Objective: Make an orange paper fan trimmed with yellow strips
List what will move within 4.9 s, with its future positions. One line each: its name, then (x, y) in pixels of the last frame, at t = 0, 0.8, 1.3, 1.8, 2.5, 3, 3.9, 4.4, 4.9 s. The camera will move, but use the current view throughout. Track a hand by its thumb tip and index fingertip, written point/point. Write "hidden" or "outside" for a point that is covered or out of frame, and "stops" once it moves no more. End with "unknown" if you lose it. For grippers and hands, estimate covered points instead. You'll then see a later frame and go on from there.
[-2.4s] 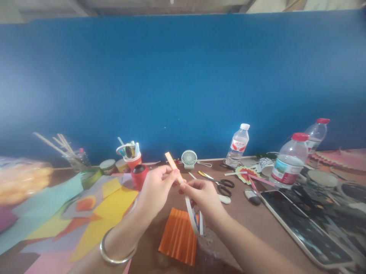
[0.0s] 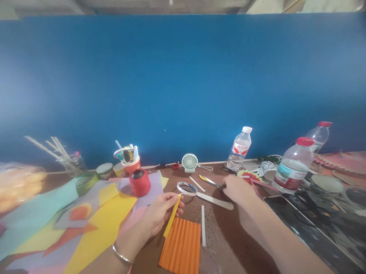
yellow paper strip: (173, 215) (177, 218) (181, 226) (181, 229) stops
black-handled scissors: (220, 186) (208, 200) (210, 208) (204, 208) (201, 208) stops
left hand: (180, 198)/(181, 201) (182, 198)/(182, 193) (187, 207)/(187, 200) (189, 210)/(189, 204) stops
right hand: (226, 188)/(222, 188) (221, 217)/(217, 210) (220, 221)/(226, 218) (212, 221)/(218, 220) (209, 222)/(215, 219) (208, 222)/(215, 218) stops

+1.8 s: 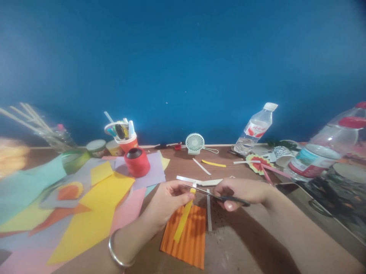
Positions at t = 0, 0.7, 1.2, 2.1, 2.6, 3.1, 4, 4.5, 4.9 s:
yellow paper strip: (185, 216) (185, 217) (185, 217) (185, 218) (185, 218) (186, 217) (185, 206) hidden hidden
black-handled scissors: (215, 196) (211, 196) (211, 196) (210, 195) (210, 195) (210, 195) (214, 196) (207, 195) (213, 189)
double-sided tape roll: (189, 180) (189, 180) (189, 180) (189, 180) (189, 180) (189, 180) (197, 184) (191, 183) (185, 182)
left hand: (194, 195)/(194, 188) (194, 196)/(195, 188) (195, 196)/(195, 189) (195, 195)/(194, 188) (194, 195)/(194, 188) (195, 195)/(194, 188) (184, 195)/(191, 200) (199, 214)/(200, 214) (195, 213)/(197, 218)
right hand: (224, 210)/(227, 207) (220, 211)/(224, 206) (219, 211)/(224, 205) (218, 208)/(224, 204) (217, 208)/(225, 204) (216, 209)/(225, 204) (230, 192)/(225, 218) (223, 188)/(214, 216) (228, 174)/(211, 215)

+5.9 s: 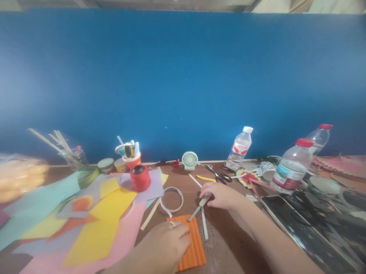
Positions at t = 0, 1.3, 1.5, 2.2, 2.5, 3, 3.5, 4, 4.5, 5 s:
yellow paper strip: hidden (184, 213) (183, 213) (184, 217) (182, 218) (182, 218) (181, 217) (196, 230) (182, 211) (183, 209)
white-handled knife: (202, 203) (202, 185) stops
white tape backing strip: hidden hidden hidden hidden hidden hidden hidden hidden (192, 198) (218, 176)
left hand: (179, 247)/(183, 256) (182, 215)/(180, 221) (181, 215)/(179, 220) (181, 220)/(180, 222) (181, 220)/(180, 223) (180, 219)/(180, 224) (179, 221)/(180, 225) (178, 226)/(180, 230) (174, 217)/(175, 219) (169, 210)/(167, 213)
right hand: (210, 200)/(202, 197) (192, 216)/(189, 215) (190, 219)/(186, 217) (184, 220)/(185, 216) (185, 220)/(186, 221) (187, 219)/(185, 220) (188, 220)/(183, 223) (189, 220)/(185, 226) (199, 197)/(200, 200) (224, 176)/(225, 176)

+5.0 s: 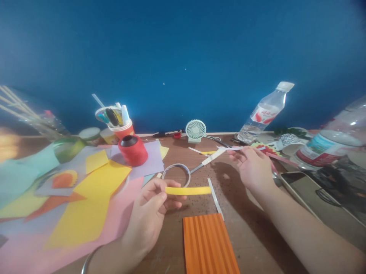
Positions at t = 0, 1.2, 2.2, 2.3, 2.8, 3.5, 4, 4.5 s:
yellow paper strip: (188, 191) (200, 216) (195, 230) (193, 231) (204, 216) (184, 217) (190, 209) (195, 216)
orange pleated paper: (209, 245) (209, 245) (210, 256) (210, 256) (209, 252) (211, 267) stops
white tape backing strip: (234, 149) (232, 185) stops
left hand: (169, 192)/(165, 197) (174, 207)/(186, 210) outside outside (182, 273)/(182, 266) (179, 215)/(177, 226) (171, 218)/(174, 221) (166, 223)/(178, 226)
right hand: (240, 150)/(241, 149) (194, 208)/(197, 211) (197, 238)/(195, 233) (196, 235)/(196, 232) (197, 217)/(197, 212) (198, 227)/(187, 218) (208, 220)/(199, 210) (190, 220)/(187, 217)

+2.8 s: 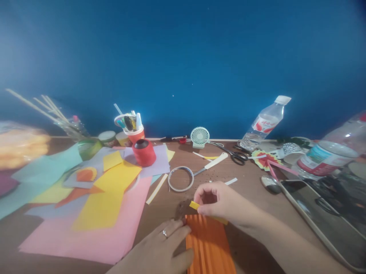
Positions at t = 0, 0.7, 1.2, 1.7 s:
yellow paper strip: (205, 211) (188, 208) (193, 203) (197, 209)
left hand: (185, 261)/(185, 255) (184, 207)/(182, 216) (177, 210)/(179, 213) (173, 214)/(182, 217)
right hand: (199, 212)/(199, 208) (199, 217)/(190, 210) (208, 211)/(201, 202) (193, 213)/(191, 209)

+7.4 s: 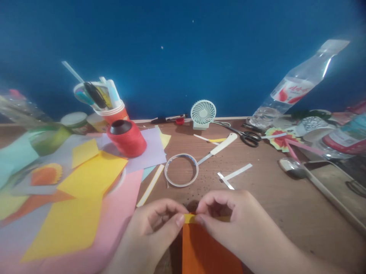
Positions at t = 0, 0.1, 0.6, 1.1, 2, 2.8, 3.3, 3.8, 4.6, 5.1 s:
yellow paper strip: (203, 218) (203, 218) (205, 219) (203, 223) (204, 223) (202, 222) (200, 226) (196, 226) (192, 224) (192, 226)
orange pleated paper: (208, 250) (208, 249) (208, 249) (206, 251) (203, 248) (201, 250) (201, 254) (195, 252) (193, 250) (192, 251)
left hand: (186, 215)/(188, 220) (190, 219)/(189, 218) (189, 216)/(190, 226) (187, 224)/(180, 233) (187, 221)/(182, 232) (189, 224)/(185, 235) (194, 226)/(184, 240) unknown
right hand: (203, 219)/(200, 225) (204, 219)/(199, 225) (205, 218)/(200, 221) (205, 222)/(201, 224) (206, 224)/(202, 225) (203, 225)/(199, 209) (203, 231)/(198, 215) (198, 227)/(201, 218) (204, 228)/(197, 220) (203, 227)/(196, 219)

